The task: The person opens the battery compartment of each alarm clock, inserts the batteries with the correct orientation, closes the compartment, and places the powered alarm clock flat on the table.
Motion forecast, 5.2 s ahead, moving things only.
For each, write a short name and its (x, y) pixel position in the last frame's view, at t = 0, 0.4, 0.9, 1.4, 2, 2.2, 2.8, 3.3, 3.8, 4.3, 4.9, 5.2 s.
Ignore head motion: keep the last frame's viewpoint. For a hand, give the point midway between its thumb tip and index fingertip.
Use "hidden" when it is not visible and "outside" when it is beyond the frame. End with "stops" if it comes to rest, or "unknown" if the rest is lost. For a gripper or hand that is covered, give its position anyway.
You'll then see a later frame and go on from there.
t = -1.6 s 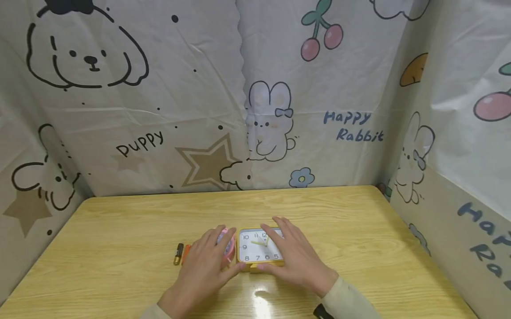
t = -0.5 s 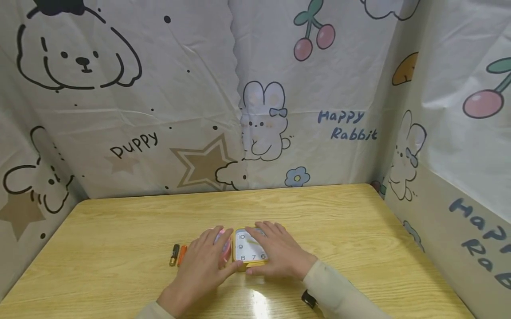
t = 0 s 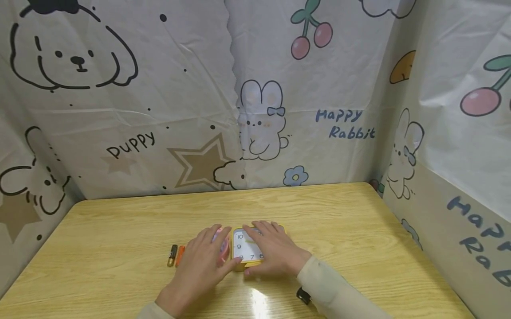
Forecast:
yellow rectangular alarm clock: (252, 247) (252, 247) (253, 243) (251, 242) (251, 236) (253, 235) (258, 234) (259, 233) (259, 234) (262, 235) (268, 236) (268, 236)

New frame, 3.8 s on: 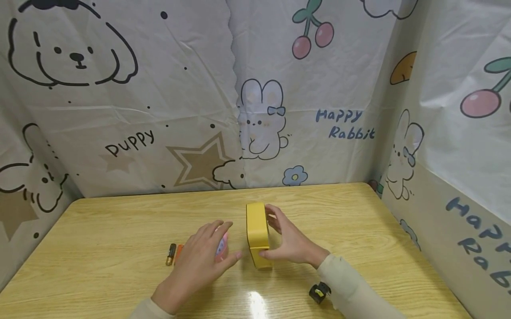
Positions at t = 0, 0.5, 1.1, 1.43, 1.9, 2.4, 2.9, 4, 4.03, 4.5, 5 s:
yellow rectangular alarm clock: (259, 234) (262, 235) (268, 236) (268, 235) (268, 235) (267, 236) (268, 237) (273, 234) (273, 234) (276, 236) (276, 240)
right hand: (255, 225) (257, 227) (264, 227) (265, 225) (261, 216) (255, 223) (256, 225) (273, 221) (274, 221) (281, 224) (282, 230)

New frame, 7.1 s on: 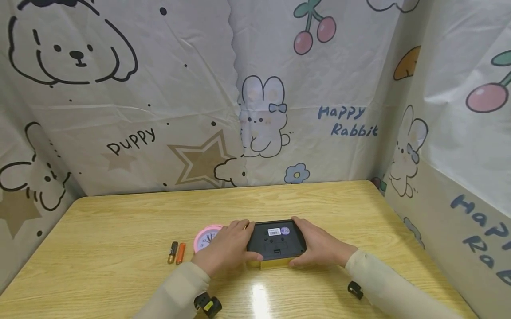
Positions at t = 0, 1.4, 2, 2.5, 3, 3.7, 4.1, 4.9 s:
right hand: (283, 235) (279, 231) (269, 237) (269, 242) (268, 243) (270, 244) (270, 244) (273, 241)

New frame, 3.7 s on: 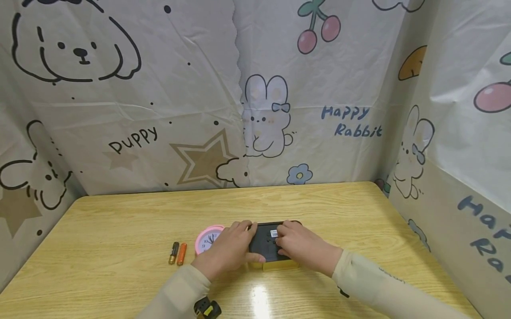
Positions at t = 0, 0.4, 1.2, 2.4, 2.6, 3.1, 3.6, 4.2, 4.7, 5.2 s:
small black battery cover: (275, 247) (275, 247) (273, 247) (273, 247) (273, 246) (272, 244) (273, 241) (290, 232) (307, 224) (318, 226)
right hand: (272, 245) (273, 245) (276, 242) (276, 241) (276, 240) (276, 239) (278, 234) (295, 227) (310, 222) (320, 223)

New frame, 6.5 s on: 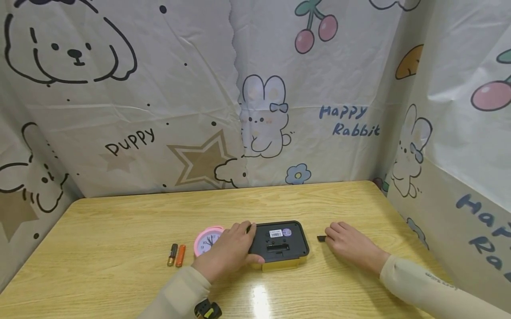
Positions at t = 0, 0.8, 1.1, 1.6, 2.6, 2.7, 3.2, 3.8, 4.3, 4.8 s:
right hand: (326, 237) (308, 234) (295, 230) (282, 231) (285, 237) stops

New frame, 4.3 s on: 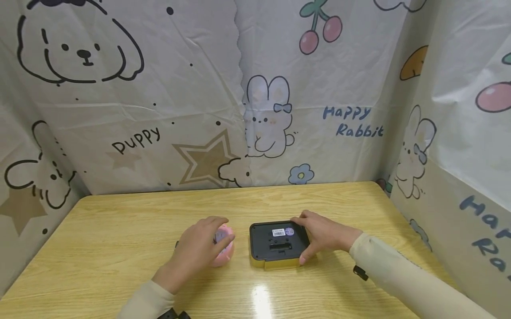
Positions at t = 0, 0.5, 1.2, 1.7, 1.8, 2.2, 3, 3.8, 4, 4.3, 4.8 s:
black and gold battery: (176, 244) (176, 244) (176, 244) (177, 248) (177, 248) (174, 246) (173, 237) (191, 230) (201, 230) (214, 232) (236, 234)
left hand: (227, 226) (201, 223) (178, 237) (175, 243) (175, 244) (172, 247) (170, 241) (187, 233) (195, 233) (208, 234) (228, 237)

